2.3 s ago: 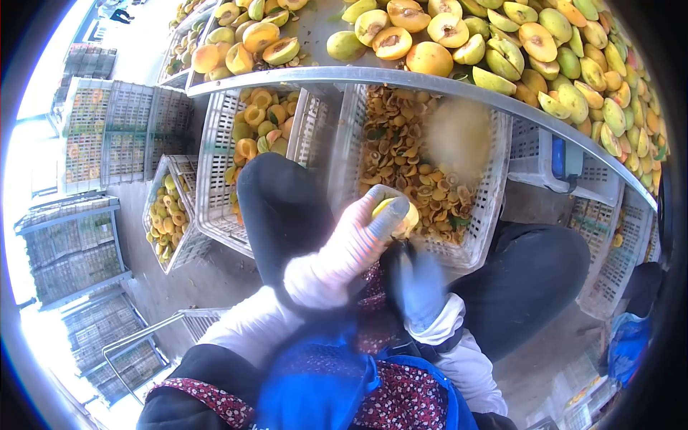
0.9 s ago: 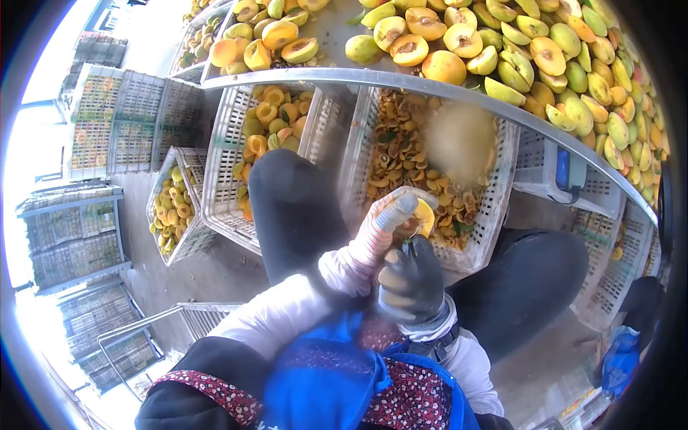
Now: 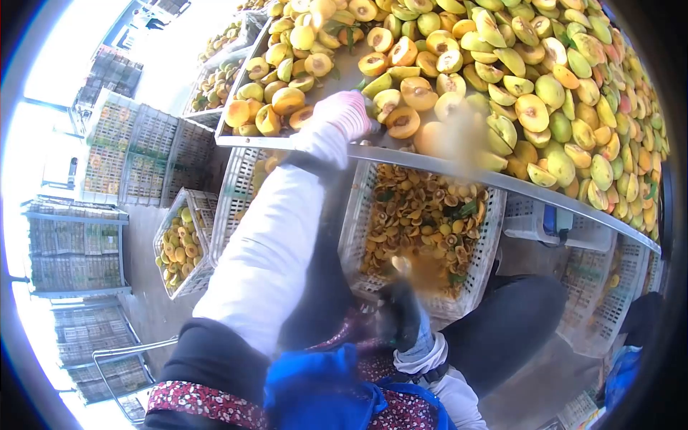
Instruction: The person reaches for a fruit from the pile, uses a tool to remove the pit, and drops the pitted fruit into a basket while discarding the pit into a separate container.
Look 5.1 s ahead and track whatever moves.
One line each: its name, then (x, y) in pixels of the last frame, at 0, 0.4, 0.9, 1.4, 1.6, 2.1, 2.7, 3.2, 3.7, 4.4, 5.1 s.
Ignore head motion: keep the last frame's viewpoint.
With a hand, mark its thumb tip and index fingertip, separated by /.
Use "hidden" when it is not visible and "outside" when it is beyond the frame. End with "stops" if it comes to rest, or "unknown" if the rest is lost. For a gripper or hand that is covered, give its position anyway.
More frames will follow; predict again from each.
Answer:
metal pitting tool: (401, 271) (418, 238) (389, 273) (399, 288) (396, 291) (410, 279) (411, 263) (404, 267) (399, 282) (429, 266) (394, 283)
green-yellow peach half: (367, 109) (387, 225) (381, 261) (395, 275) (398, 276) (333, 253) hidden hidden hidden hidden hidden
yellow-green peach half with orange flesh: (302, 116) (302, 116) (302, 116) (302, 116) (302, 116) (302, 116) (337, 119) (399, 248) (395, 263) (381, 262) (389, 269)
left hand: (375, 127)/(359, 111) (371, 230)/(389, 213) (376, 245)/(386, 236) (399, 261)/(409, 254) (408, 268)/(415, 261) (314, 226)/(330, 226) (348, 118)/(335, 109) (397, 231)/(406, 230) (399, 250)/(404, 250) (379, 249)/(386, 239) (386, 251)/(396, 252)
right hand: (408, 278)/(385, 293) (419, 254)/(397, 272) (383, 293)/(388, 280) (385, 315)/(388, 295) (405, 297)/(383, 318) (421, 289)/(402, 311) (413, 273)/(391, 290) (395, 287)/(411, 270) (385, 309)/(394, 288) (403, 289)/(402, 277) (391, 297)/(400, 286)

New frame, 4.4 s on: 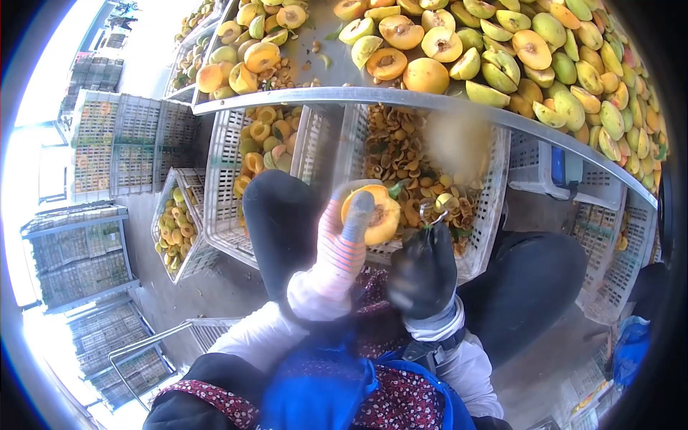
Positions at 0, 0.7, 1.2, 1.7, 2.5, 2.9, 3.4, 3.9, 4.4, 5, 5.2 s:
metal pitting tool: (430, 217) (390, 238) (400, 235) (388, 247) (384, 261) (383, 258) (389, 255) (386, 256) (410, 234) (442, 193) (422, 160)
yellow-green peach half with orange flesh: (372, 214) (383, 222) (395, 222) (386, 226) (385, 232) (383, 242) (382, 245) (390, 242) (377, 209) (237, 184) (210, 171)
left hand: (366, 197)/(376, 187) (376, 200)/(389, 201) (393, 222)/(396, 201) (394, 217)/(399, 208) (401, 227)/(402, 226) (397, 222)/(402, 237) (379, 209)/(399, 227) (395, 219)/(406, 228) (356, 180)/(381, 188) (256, 185)/(241, 166) (218, 175)/(204, 164)
right hand: (402, 245)/(400, 232) (387, 255)/(398, 242) (391, 272)/(394, 250) (400, 249)/(373, 280) (396, 253)/(385, 283) (393, 257)/(380, 289) (398, 260)/(376, 296) (395, 257)/(371, 289) (415, 244)/(391, 266) (420, 224)/(418, 218) (419, 205)/(430, 181)

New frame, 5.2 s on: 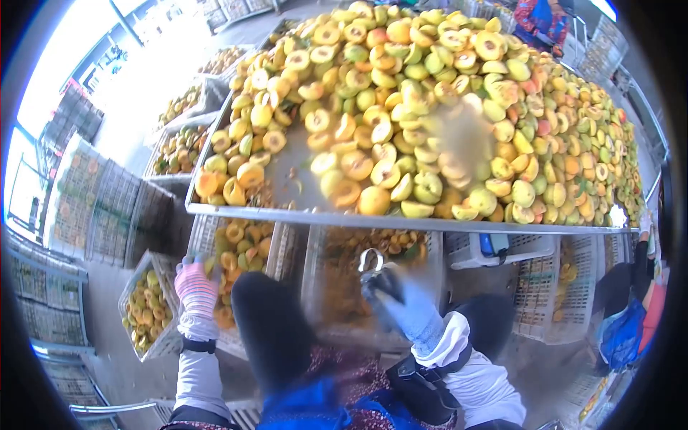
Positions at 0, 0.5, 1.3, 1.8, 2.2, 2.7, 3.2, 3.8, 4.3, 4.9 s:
metal pitting tool: (371, 264) (412, 229) (412, 243) (427, 216) (418, 222) (408, 230) (413, 270) (368, 303) (360, 319) (361, 328)
orange peach half with dark center: hidden hidden hidden hidden hidden hidden (377, 286) (345, 309) (357, 310) (361, 311)
left hand: (214, 269)/(202, 259) (469, 118)/(468, 97) (368, 172)/(367, 151) (516, 60)/(511, 38) (471, 88)/(470, 81) (363, 145)/(354, 126) (371, 276)/(382, 265) (342, 299)/(353, 294) (347, 299)/(355, 296) (367, 307)/(366, 298)
right hand: (371, 290)/(377, 276) (399, 238)/(401, 237) (408, 266)/(406, 258) (422, 232)/(420, 227) (419, 228)/(413, 224) (405, 249)/(404, 237) (388, 292)/(387, 290) (364, 319)/(372, 316) (359, 335)/(366, 323) (372, 327)/(360, 350)

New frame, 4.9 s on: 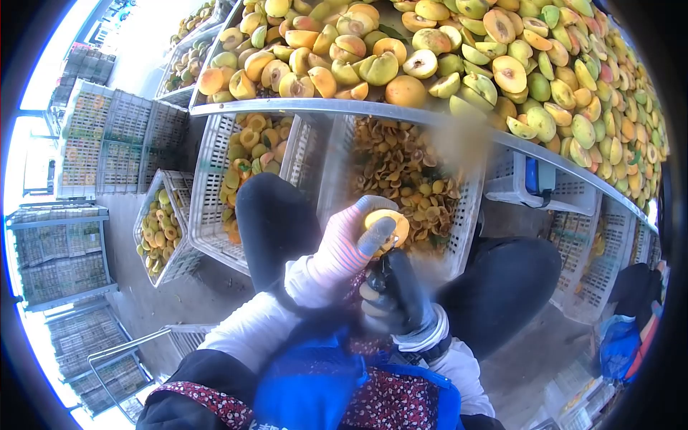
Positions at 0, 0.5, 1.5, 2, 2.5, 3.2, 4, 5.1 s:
metal pitting tool: (385, 252) (380, 257) (404, 221) (457, 199) (394, 226) (393, 250) (399, 227) (421, 208)
yellow peach half: (380, 69) (380, 69) (380, 69) (429, 193) (382, 215) (392, 233) hidden hidden
large orange peach half: (405, 92) (405, 92) (405, 92) (405, 92) (405, 92) (405, 92) (405, 92) (385, 210)
left hand: (396, 223)/(395, 211) (391, 230)/(389, 219) (375, 90)/(353, 71) (397, 199)/(431, 183) (379, 192)/(391, 193) (404, 219)/(410, 218) (255, 124)/(242, 116) (390, 209)/(383, 185)
right hand: (398, 252)/(379, 282) (391, 257)/(373, 283) (402, 235)/(385, 245) (438, 224)/(426, 216) (390, 243)/(404, 238) (401, 254)/(388, 283) (399, 237)/(380, 254) (390, 230)/(398, 228)

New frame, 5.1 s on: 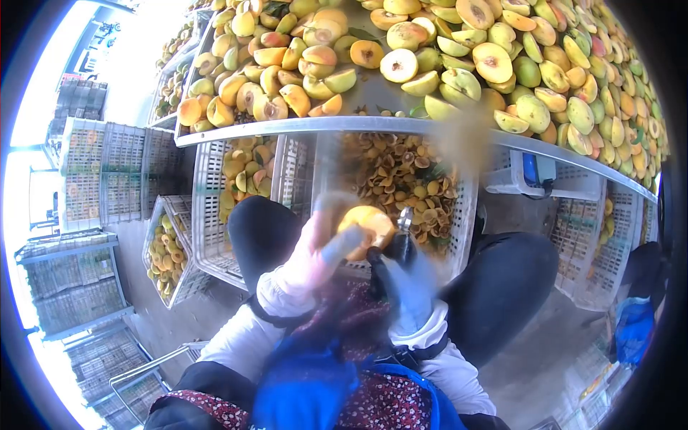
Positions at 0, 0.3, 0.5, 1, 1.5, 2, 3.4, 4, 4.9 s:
metal pitting tool: (404, 224) (369, 245) (375, 250) (385, 252) (383, 264) (384, 263) (437, 204) (378, 241) (378, 261)
large orange peach half: (365, 230) (363, 232) (371, 236) (380, 240) (384, 246) (384, 245) hidden hidden hidden
small yellow-green peach half: (340, 81) (340, 81) (340, 81) (340, 81) (340, 81) (340, 81) (407, 202) (366, 229) (373, 246)
left hand: (363, 235)/(359, 206) (349, 217)/(365, 212) (355, 225)/(368, 217) (389, 228)/(394, 221) (378, 231)/(393, 233) (370, 224)/(390, 242) (385, 206)/(419, 181) (358, 225)/(368, 206) (363, 234)/(378, 233)
right hand: (373, 250)/(381, 247) (369, 267)/(383, 258) (372, 273)/(383, 256) (387, 269)/(370, 285) (395, 270)/(382, 296) (393, 267)/(376, 295) (433, 224)/(410, 233) (378, 266)/(387, 250) (374, 290)/(379, 271)

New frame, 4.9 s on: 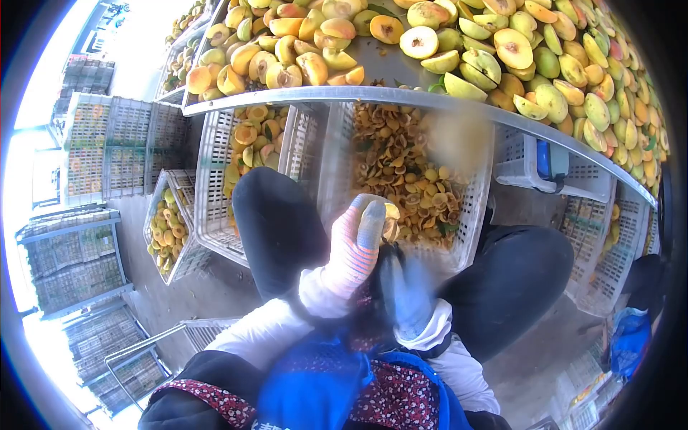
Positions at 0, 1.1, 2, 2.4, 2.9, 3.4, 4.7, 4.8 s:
metal pitting tool: (389, 239) (393, 237) (402, 208) (433, 208) (423, 198) (443, 191) (391, 235) (392, 236)
small yellow-green peach half: (385, 221) (391, 218) (356, 221) (216, 160) hidden hidden hidden hidden
yellow-orange peach half: (313, 69) (313, 69) (313, 69) (313, 69) (315, 59) (401, 197) (395, 219) (395, 219)
left hand: (377, 206)/(392, 208) (399, 208)/(412, 212) (360, 216)/(368, 216) (223, 159)/(210, 152) (331, 69)/(302, 61) (401, 223)/(412, 169) (397, 204)/(403, 208) (397, 205)/(403, 209)
right hand: (383, 269)/(389, 250) (403, 247)/(380, 273) (374, 232)/(377, 230) (395, 228)/(401, 229) (398, 219)/(395, 219) (416, 216)/(408, 219) (387, 260)/(378, 260) (393, 257)/(376, 264)

